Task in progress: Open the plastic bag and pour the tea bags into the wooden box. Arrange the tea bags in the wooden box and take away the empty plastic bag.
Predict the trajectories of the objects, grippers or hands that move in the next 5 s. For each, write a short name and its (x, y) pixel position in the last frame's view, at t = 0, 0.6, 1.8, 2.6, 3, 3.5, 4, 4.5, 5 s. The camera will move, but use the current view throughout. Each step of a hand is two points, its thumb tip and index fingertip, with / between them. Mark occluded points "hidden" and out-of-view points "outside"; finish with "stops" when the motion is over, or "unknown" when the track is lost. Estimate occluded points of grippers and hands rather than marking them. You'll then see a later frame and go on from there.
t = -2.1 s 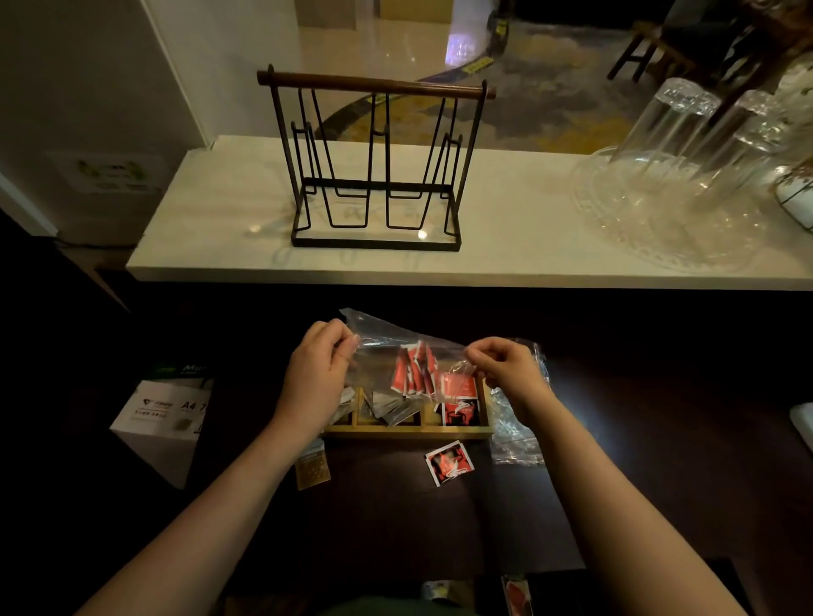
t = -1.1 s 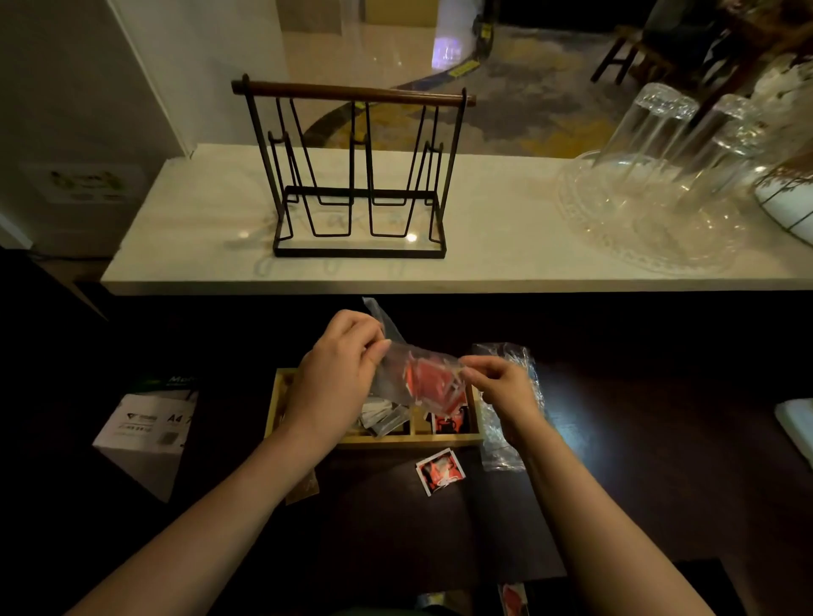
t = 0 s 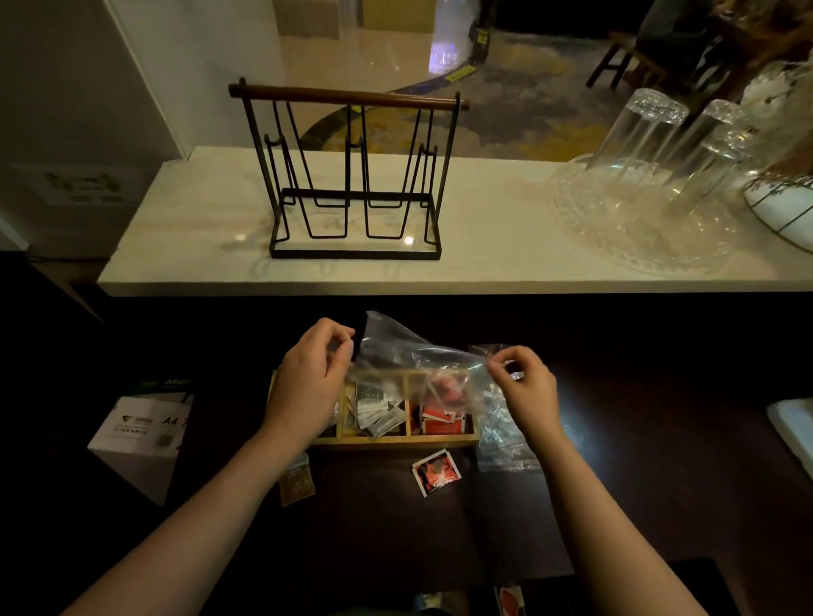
clear plastic zip bag: (426, 368) (506, 394) stops
red tea bag with white border: (436, 472) (436, 472) hidden (427, 377) (430, 375) hidden hidden hidden hidden
brown tea bag in clear wrapper: (296, 481) (296, 481) (332, 461) (303, 386) (301, 382) hidden hidden hidden hidden
pale translucent tea bag: hidden (330, 351) (330, 351) (330, 351) (330, 351) (330, 351) (322, 357) (327, 353) (315, 379)
left hand: (349, 341)/(352, 348) (265, 423)/(270, 437) (306, 492)/(329, 464) (310, 430)/(321, 403) (330, 427)/(333, 401) (312, 454)/(335, 398) (339, 412)/(334, 411) (333, 395)/(331, 392) (262, 364)/(272, 369)
right hand: (488, 364)/(490, 366) (525, 426)/(529, 413) (435, 504)/(421, 468) (438, 418)/(425, 382) (420, 418)/(410, 403) (356, 344)/(353, 329) (333, 356)/(340, 350) (329, 353)/(331, 352) (320, 383)/(307, 377)

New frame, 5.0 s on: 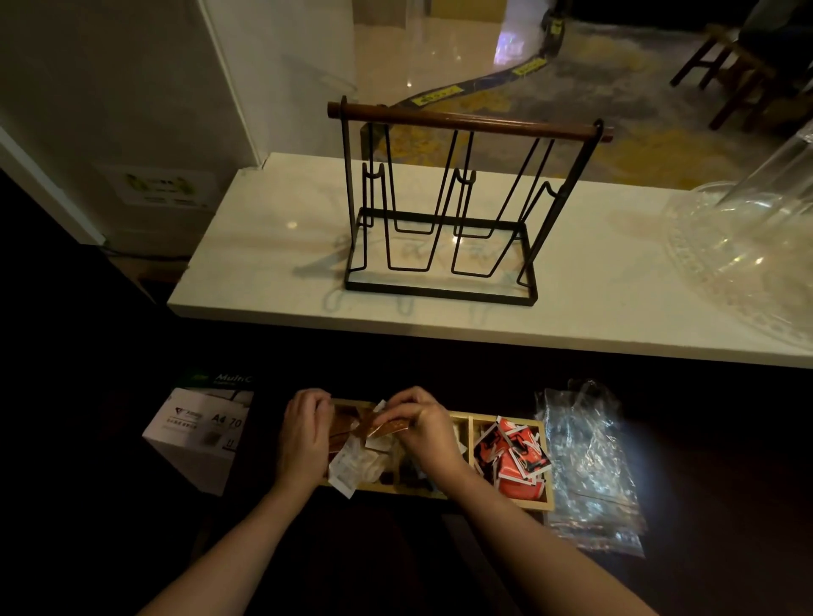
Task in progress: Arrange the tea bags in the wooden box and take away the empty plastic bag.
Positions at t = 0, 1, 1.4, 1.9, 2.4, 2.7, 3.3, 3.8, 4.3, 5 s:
clear plastic zip bag: (589, 464) (589, 464) (589, 464) (589, 464) (589, 464) (589, 464) (589, 464) (589, 464) (589, 464) (589, 482)
left hand: (324, 401)/(331, 402) (357, 487)/(364, 431) (363, 482)/(373, 425) (334, 451)/(337, 419) (354, 466)/(350, 417) (351, 463)/(345, 417) (343, 467)/(332, 434) (350, 484)/(329, 450) (398, 484)/(397, 453) (541, 481)/(541, 434)
right hand: (381, 426)/(370, 420) (391, 453)/(383, 436) (398, 439)/(389, 425) (429, 462)/(414, 445) (405, 464)/(394, 453) (407, 463)/(390, 446) (388, 480)/(376, 440) (393, 507)/(381, 461) (590, 461)/(579, 444) (584, 508)/(617, 476)

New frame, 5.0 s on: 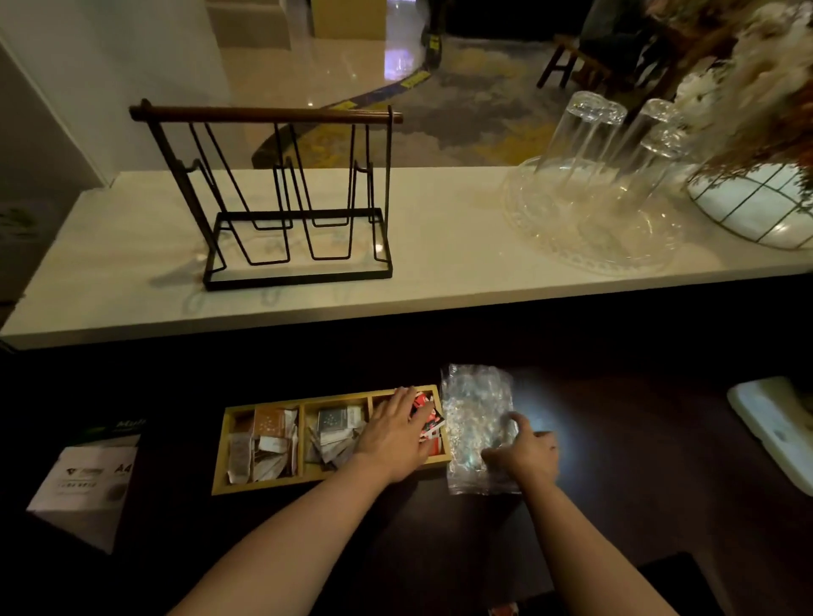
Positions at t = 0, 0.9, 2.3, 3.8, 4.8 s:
clear plastic zip bag: (480, 428) (488, 414) (317, 481) (285, 440) (291, 468)
pile of empty clear plastic bags: (480, 434) (490, 421) (306, 495) (279, 450) (282, 478)
left hand: (433, 435)/(430, 395) (438, 436)/(416, 388) (313, 429)/(320, 450) (245, 391)/(265, 382) (252, 418)/(275, 421)
right hand: (481, 453)/(506, 418) (490, 416)/(496, 409) (382, 382)/(376, 389) (345, 418)/(339, 426) (335, 416)/(365, 423)

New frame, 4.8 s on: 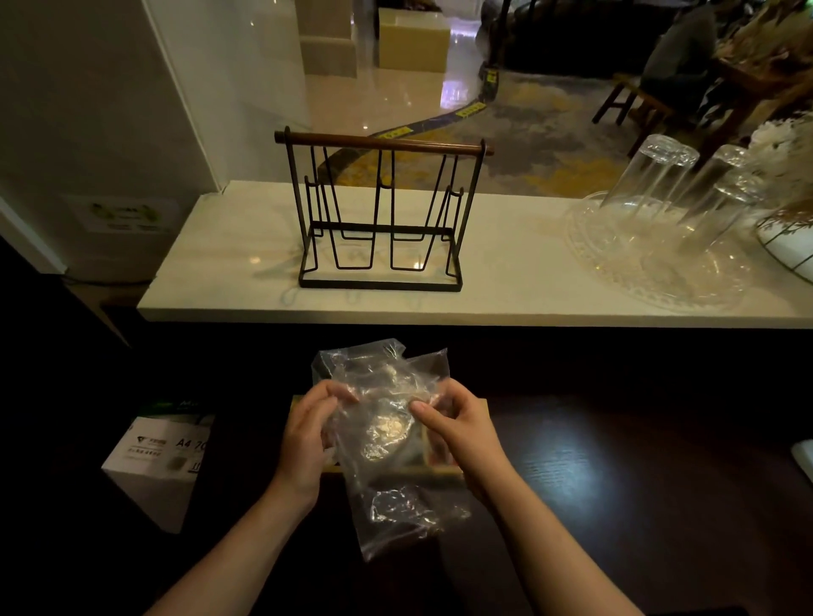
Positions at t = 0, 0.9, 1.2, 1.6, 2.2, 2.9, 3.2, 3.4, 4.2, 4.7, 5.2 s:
clear plastic zip bag: (386, 441) (385, 433) (392, 436) (399, 428) (391, 414) (395, 438) (390, 409) (373, 391) (418, 442) (431, 448) (464, 424)
pile of empty clear plastic bags: (386, 445) (386, 439) (392, 441) (399, 433) (391, 419) (395, 438) (390, 409) (373, 391) (418, 442) (431, 448) (464, 424)
left hand: (340, 399)/(358, 405) (324, 375)/(314, 352) (367, 400)/(332, 357) (383, 414)/(369, 373) (352, 415)/(368, 391) (374, 420)/(378, 416) (373, 446)/(378, 431) (361, 430)/(363, 416) (395, 453)/(401, 436) (378, 393)/(421, 432) (438, 441)/(444, 434)
right hand: (408, 409)/(435, 417) (406, 389)/(422, 368) (415, 374)/(425, 366) (416, 367)/(438, 352) (414, 410)/(405, 380) (444, 422)/(433, 432) (434, 387)/(429, 358) (430, 392)/(413, 373) (441, 462)/(419, 412) (475, 446)/(459, 454) (485, 478)/(479, 435)

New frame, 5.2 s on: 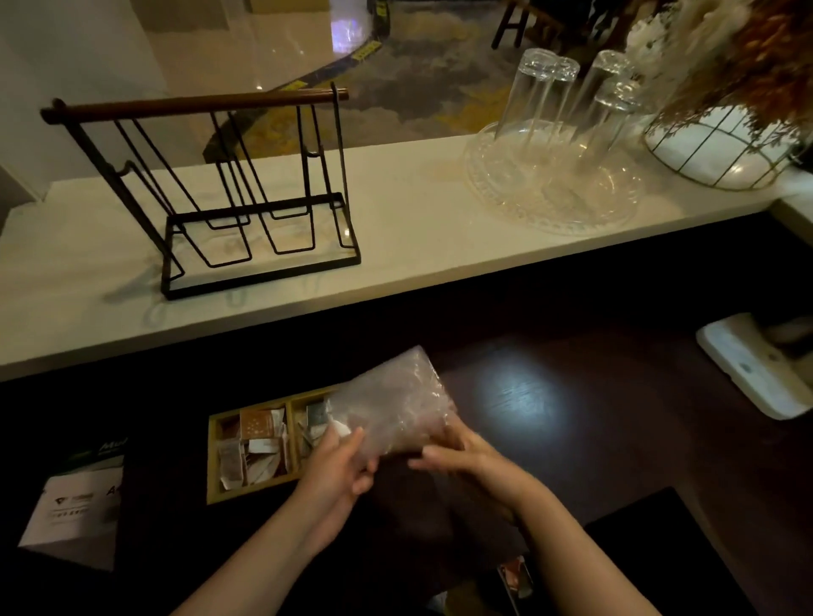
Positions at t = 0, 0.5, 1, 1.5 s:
clear plastic zip bag: (391, 404) (519, 461) (618, 569) (561, 576)
pile of empty clear plastic bags: (391, 404) (519, 461) (618, 569) (561, 576)
left hand: (368, 429)/(373, 419) (486, 495)/(484, 477) (562, 490)/(575, 469) (560, 495)/(572, 473)
right hand: (418, 458)/(409, 411) (489, 479)/(484, 466) (592, 580)/(587, 579) (558, 587)/(543, 587)

